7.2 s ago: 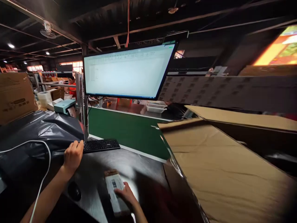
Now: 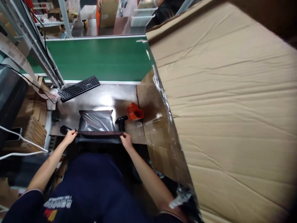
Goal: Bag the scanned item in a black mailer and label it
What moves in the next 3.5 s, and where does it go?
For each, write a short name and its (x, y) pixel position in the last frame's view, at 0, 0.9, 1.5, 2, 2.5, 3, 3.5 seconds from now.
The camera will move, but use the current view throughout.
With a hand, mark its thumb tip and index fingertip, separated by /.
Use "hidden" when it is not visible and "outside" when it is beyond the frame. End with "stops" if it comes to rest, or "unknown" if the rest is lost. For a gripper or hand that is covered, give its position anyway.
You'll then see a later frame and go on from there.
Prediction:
white shipping label: hidden hidden (6, 53) (6, 48) (12, 46) (98, 123) (99, 123)
left hand: (78, 131)/(75, 136) (93, 120)/(92, 114) (52, 77)/(47, 68) outside (25, 46)/(29, 54) (89, 128)/(88, 131) (90, 124)/(91, 123)
right hand: (118, 133)/(116, 136) (101, 121)/(102, 115) unknown

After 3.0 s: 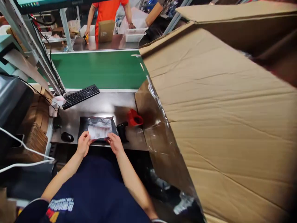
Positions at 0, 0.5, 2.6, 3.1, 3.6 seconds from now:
left hand: (91, 134)/(90, 137) (91, 131)/(91, 130) (145, 123)/(149, 109) unknown

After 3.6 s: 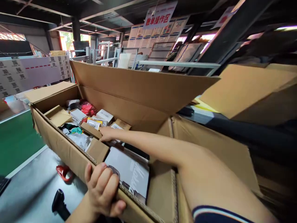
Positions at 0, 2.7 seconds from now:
small red and yellow packet with white label: (94, 123) outside
left hand: (117, 200)/(119, 177) outside
right hand: (100, 143)/(98, 134) outside

